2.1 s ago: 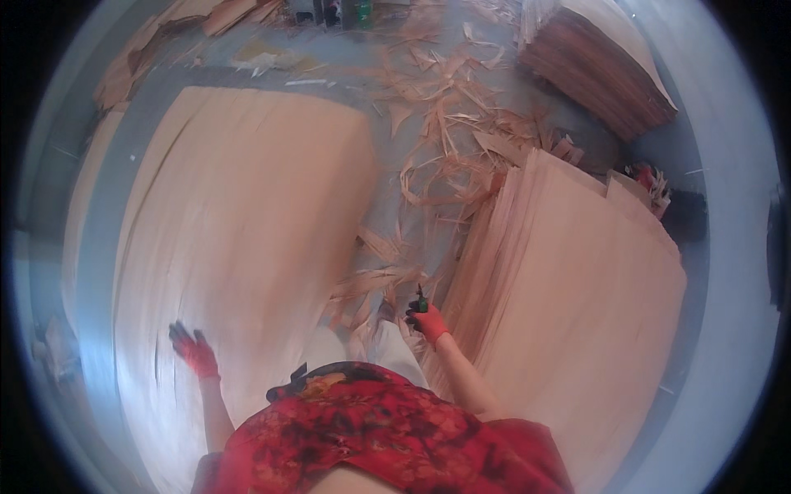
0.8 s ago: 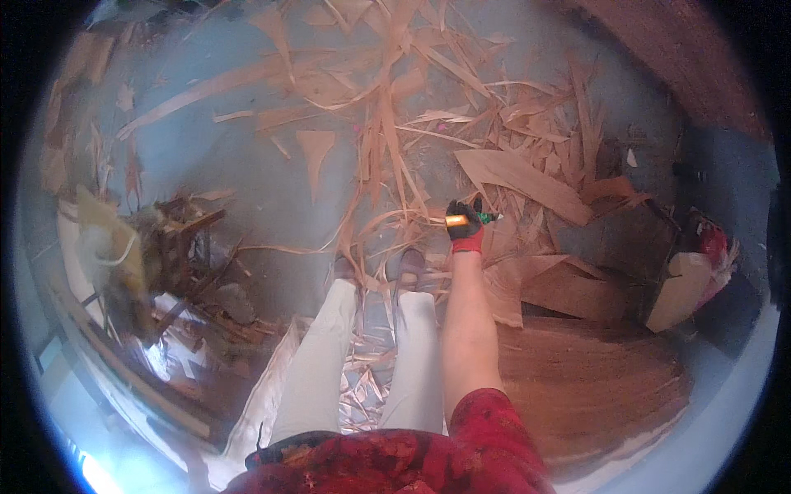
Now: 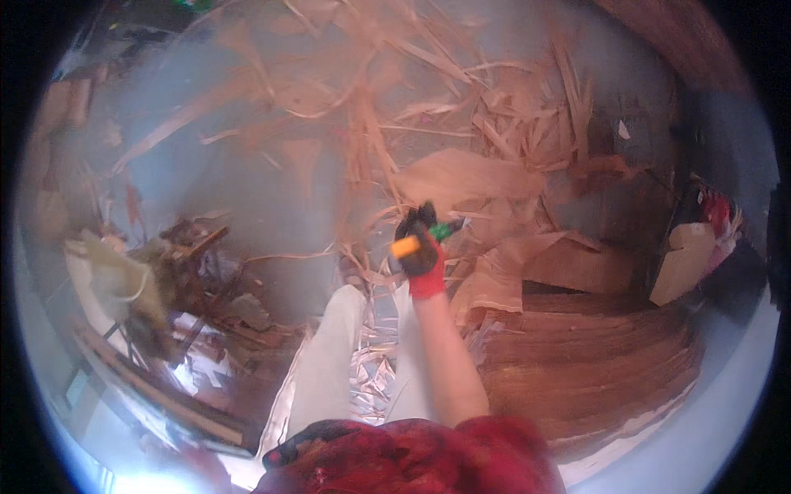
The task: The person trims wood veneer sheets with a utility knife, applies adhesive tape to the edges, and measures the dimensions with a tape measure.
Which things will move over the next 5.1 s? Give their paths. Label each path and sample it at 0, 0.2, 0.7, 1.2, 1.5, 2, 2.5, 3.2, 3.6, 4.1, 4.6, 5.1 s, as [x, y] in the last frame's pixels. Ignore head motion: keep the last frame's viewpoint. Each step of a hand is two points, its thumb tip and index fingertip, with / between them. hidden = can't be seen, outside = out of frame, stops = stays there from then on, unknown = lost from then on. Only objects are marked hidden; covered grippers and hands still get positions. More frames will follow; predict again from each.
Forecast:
green and yellow utility knife: [426, 238] [354, 341] [334, 435] [239, 454] [219, 427] outside outside [261, 493] outside outside [260, 493] [227, 473]
long pointed veneer piece: [470, 177] [377, 236] [208, 404] [264, 470] [279, 393] outside outside outside [280, 489] [274, 488] [279, 492] [254, 480]
left hand: [200, 417]/[172, 409] [259, 401]/[231, 371] [203, 449]/[208, 435] outside [283, 493]/[265, 467] outside outside outside [279, 493]/[278, 489] outside/[281, 492] outside [265, 493]/[268, 489]
right hand: [422, 229]/[428, 206] [338, 337]/[343, 296] [321, 451]/[303, 413] [272, 478]/[247, 449] [245, 444]/[218, 413] outside outside outside/[258, 489] outside outside/[211, 483] outside/[262, 487] [233, 476]/[228, 471]

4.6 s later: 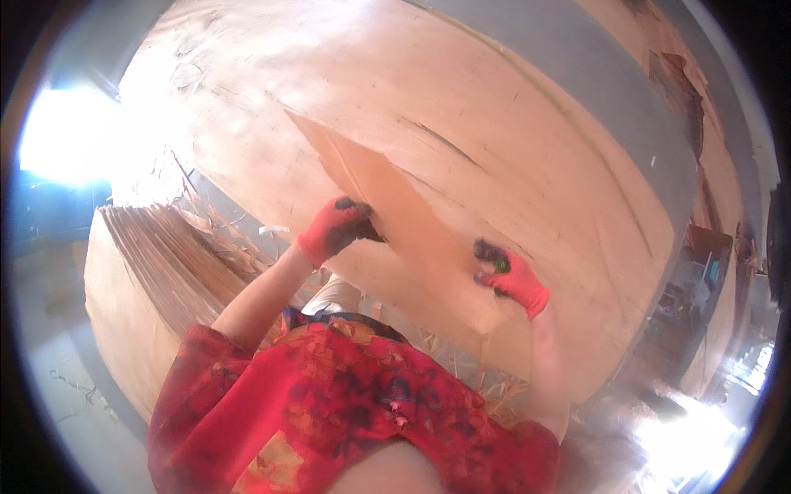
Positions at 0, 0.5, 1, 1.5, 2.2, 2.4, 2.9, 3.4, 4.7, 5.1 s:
green and yellow utility knife: [499, 263] [531, 169] [528, 172] [525, 175] [519, 187] [455, 154] [430, 144] [403, 124] [433, 111] [416, 112]
long pointed veneer piece: [402, 216] [454, 171] [452, 167] [452, 167] [452, 168] [438, 158] [451, 158] [452, 166] [454, 155] [449, 161]
left hand: [362, 204]/[379, 198] [395, 144]/[398, 161] [410, 139]/[409, 109] unknown
right hand: [481, 275]/[482, 245] [525, 186]/[529, 175] [523, 190]/[527, 179] [517, 180]/[523, 165] [510, 194]/[523, 173] [451, 163]/[461, 142] [418, 144]/[432, 137] [409, 141]/[417, 122] [457, 125]/[431, 112] [436, 114]/[412, 110]

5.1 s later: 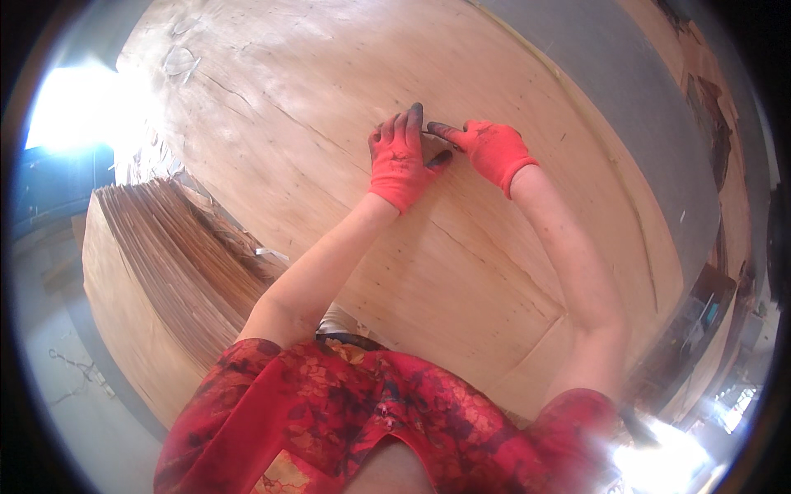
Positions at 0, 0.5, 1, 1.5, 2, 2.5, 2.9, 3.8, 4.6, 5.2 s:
green and yellow utility knife: [445, 140] [510, 205] [561, 265] [577, 285] [514, 250] [512, 211] [509, 235] stops
narrow veneer offcut strip: hidden hidden [511, 192] [510, 200] [452, 265] [443, 292] [428, 385] hidden hidden hidden
white adhesive tape strip: [271, 253] [271, 253] [271, 253] [271, 253] [271, 253] [271, 253] [271, 253] [274, 256] [281, 255] [255, 317]
left hand: [445, 157]/[417, 106] [444, 154]/[419, 109] [444, 150]/[424, 106] [441, 150]/[435, 105] [444, 155]/[437, 132] [426, 188]/[409, 176] [383, 373]/[397, 354] [271, 241]/[276, 233] [281, 265]/[282, 259] [261, 318]/[267, 315]
right hand: [467, 142]/[439, 132] [522, 222]/[509, 190] [551, 273]/[574, 245] [574, 302]/[583, 281] [512, 265]/[520, 234] [516, 225]/[517, 202] [421, 343]/[421, 318] [378, 314]/[371, 297] [373, 285]/[358, 265] [344, 298]/[346, 276]

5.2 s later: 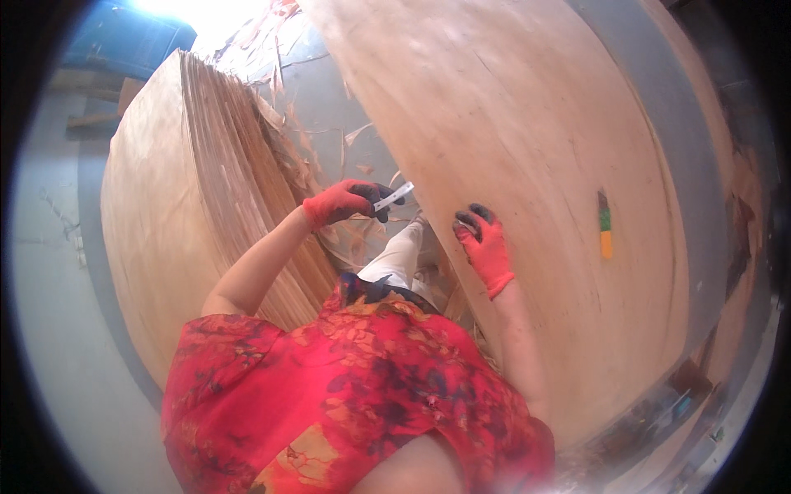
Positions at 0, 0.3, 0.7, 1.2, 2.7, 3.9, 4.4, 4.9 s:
white adhesive tape strip: [393, 196] [453, 210] [559, 191] [567, 154] [554, 141] [559, 211] [585, 265] [590, 250]
left hand: [369, 212]/[377, 213] [419, 220]/[430, 218] [536, 205]/[532, 208] [557, 167]/[552, 175] [537, 153]/[531, 158] [531, 211]/[524, 214] [576, 264]/[569, 269] [550, 220]/[545, 221]
right hand: [457, 230]/[462, 213] [471, 202]/[464, 196] [577, 188]/[583, 183] [575, 153]/[583, 151] [579, 178]/[567, 157] [548, 238]/[561, 219] [565, 277]/[577, 261] [563, 274]/[574, 254]

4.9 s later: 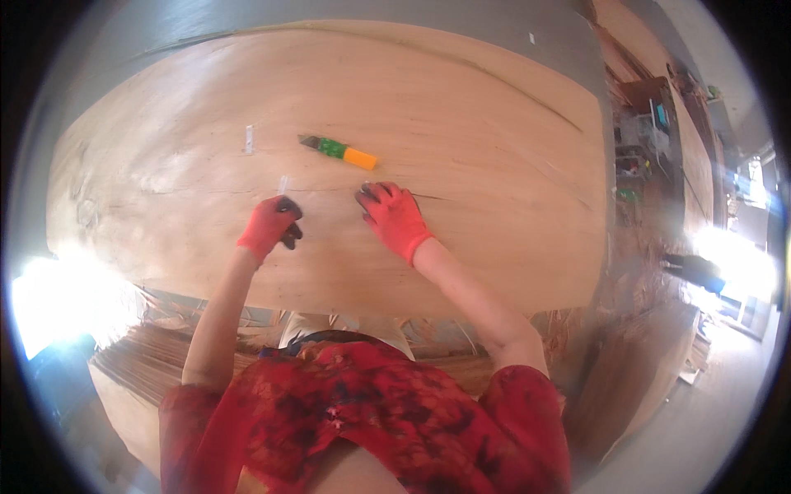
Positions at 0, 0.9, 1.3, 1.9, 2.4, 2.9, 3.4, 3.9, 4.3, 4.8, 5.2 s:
green and yellow utility knife: [337, 151] [337, 151] [337, 151] [337, 151] [337, 151] [337, 151] [337, 151] [337, 151] [337, 151] [388, 132] [418, 123]
white adhesive tape strip: [346, 190] [321, 169] [338, 153] [338, 152] [335, 154] [338, 158] [347, 167] [225, 197] stops
left hand: [298, 212]/[300, 215] [319, 174]/[324, 178] [340, 146]/[344, 149] [329, 165]/[333, 171] [332, 162]/[335, 170] [335, 160]/[340, 168] [338, 165]/[342, 176] [219, 203]/[226, 206] [218, 191]/[229, 202] [170, 295]/[180, 294] [200, 369]/[207, 368]
right hand: [371, 216]/[358, 194] [395, 168]/[394, 144] [360, 156]/[344, 138] [366, 161]/[347, 153] [377, 150]/[363, 129] [351, 164]/[336, 148] [359, 171]/[342, 149] [321, 180]/[303, 154] [250, 204]/[229, 192] [397, 124]/[398, 98] [429, 131]/[429, 111]

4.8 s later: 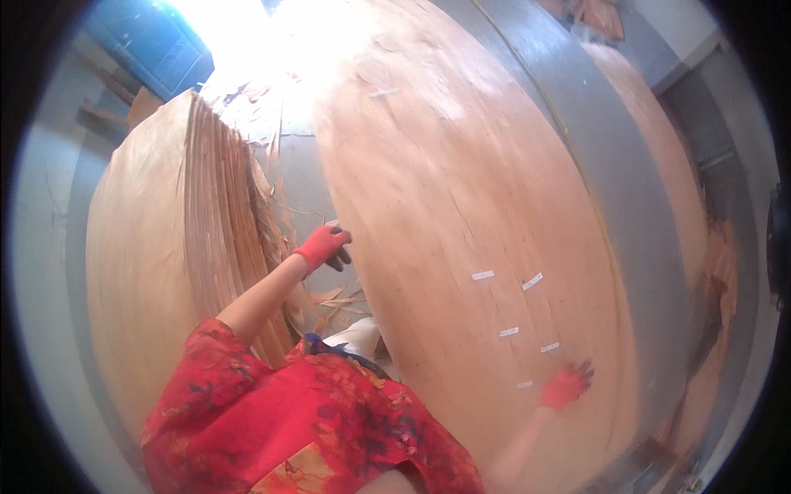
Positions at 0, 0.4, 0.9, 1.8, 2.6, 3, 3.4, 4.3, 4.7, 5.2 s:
green and yellow utility knife: [570, 381] [572, 375] [457, 210] [385, 23] [311, 6] [297, 99] [314, 96] [325, 96] [283, 66] [270, 29]
wide pale veneer scrap: hidden hidden hidden [299, 99] [299, 99] [299, 99] [297, 104] [294, 108] [270, 68] [261, 32]
left hand: [350, 234]/[352, 240] [274, 279]/[277, 284] [231, 210]/[236, 213] [227, 97]/[231, 100] [246, 64]/[248, 69] [263, 87]/[267, 92] [274, 88]/[278, 92] [273, 89]/[278, 94] [259, 88]/[265, 94] [254, 34]/[261, 36]
right hand: [569, 368]/[587, 359] [568, 383]/[581, 375] [477, 191]/[488, 186] [388, 34]/[399, 21] [309, 10]/[314, 8] [297, 97]/[298, 98] [315, 95]/[317, 97] [317, 102]/[319, 104] [277, 67]/[275, 71] [267, 29]/[264, 31]

